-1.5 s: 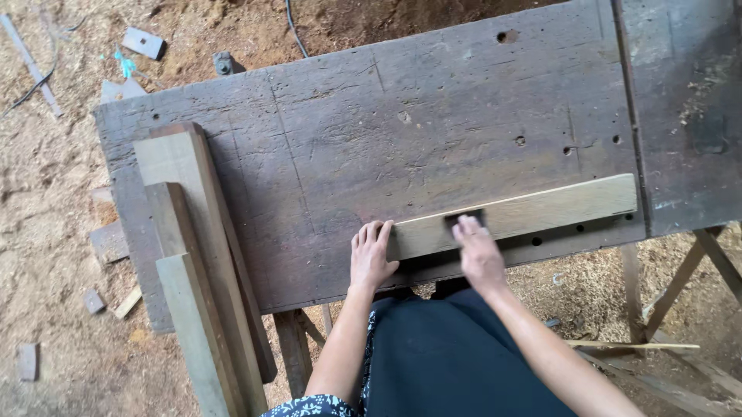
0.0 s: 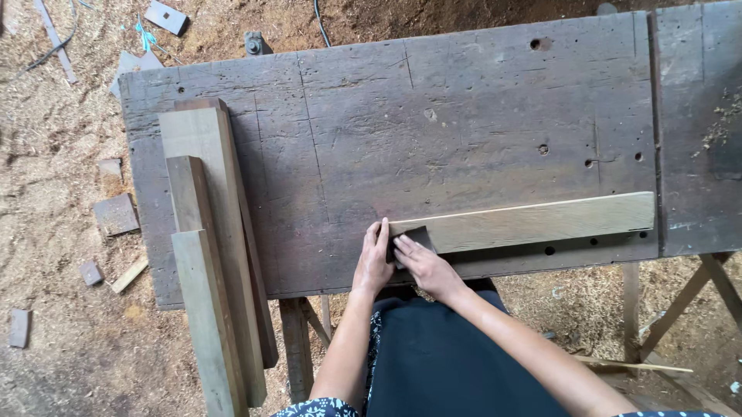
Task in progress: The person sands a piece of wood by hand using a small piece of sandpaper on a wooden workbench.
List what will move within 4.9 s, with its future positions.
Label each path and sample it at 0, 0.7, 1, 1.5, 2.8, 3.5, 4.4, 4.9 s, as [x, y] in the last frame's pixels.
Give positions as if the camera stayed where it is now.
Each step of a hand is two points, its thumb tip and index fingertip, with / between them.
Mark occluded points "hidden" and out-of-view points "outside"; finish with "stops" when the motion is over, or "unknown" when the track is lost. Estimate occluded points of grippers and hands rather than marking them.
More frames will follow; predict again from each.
long pale wooden plank: [522, 224] [516, 224] [521, 224] [521, 227] [520, 219] [523, 218] [525, 216] [530, 209]
small dark sandpaper piece: [414, 244] [424, 246] [427, 251] [416, 237] [403, 236] [411, 241] [417, 234] [412, 223]
left hand: [391, 262]/[384, 217] [397, 263]/[391, 217] [397, 262]/[396, 219] [398, 262]/[388, 217] [405, 259]/[388, 207] [406, 256]/[390, 206] [407, 251]/[400, 223] [398, 238]/[395, 216]
right hand: [411, 266]/[397, 250] [436, 259]/[417, 246] [426, 271]/[411, 253] [420, 258]/[411, 237] [412, 255]/[397, 248] [419, 258]/[408, 250] [417, 249]/[407, 225] [406, 244]/[397, 222]

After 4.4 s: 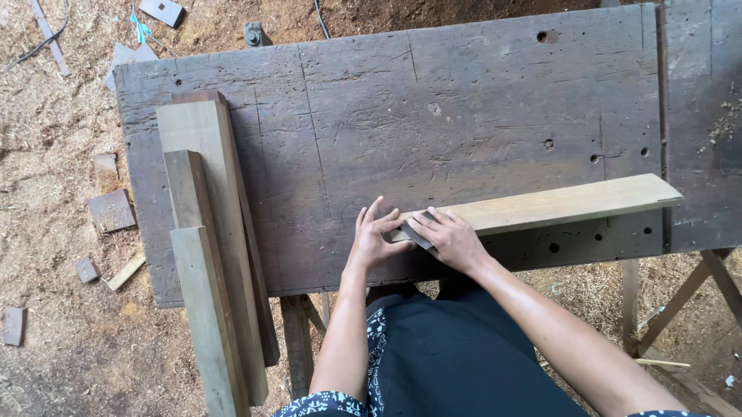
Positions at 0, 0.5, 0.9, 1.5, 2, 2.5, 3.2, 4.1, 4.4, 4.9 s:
long pale wooden plank: [531, 210] [536, 203] [529, 214] [516, 218] [516, 215] [522, 216] [511, 223] [503, 222] [508, 219] [500, 219]
small dark sandpaper piece: [421, 229] [416, 219] [410, 226] [404, 228] [402, 227] [429, 224] [417, 228] [399, 232] [387, 232] [435, 220]
left hand: [411, 247]/[403, 219] [401, 234]/[398, 211] [388, 251]/[393, 230] [375, 252]/[381, 234] [371, 251]/[379, 228] [380, 248]/[385, 226] [370, 250]/[375, 229] stops
right hand: [421, 244]/[411, 220] [410, 240]/[400, 218] [398, 254]/[392, 231] [391, 255]/[386, 233] [389, 257]/[383, 234] [410, 251]/[406, 225] [413, 257]/[403, 232] [394, 260]/[384, 236] [385, 265]/[371, 242] [428, 246]/[419, 219]

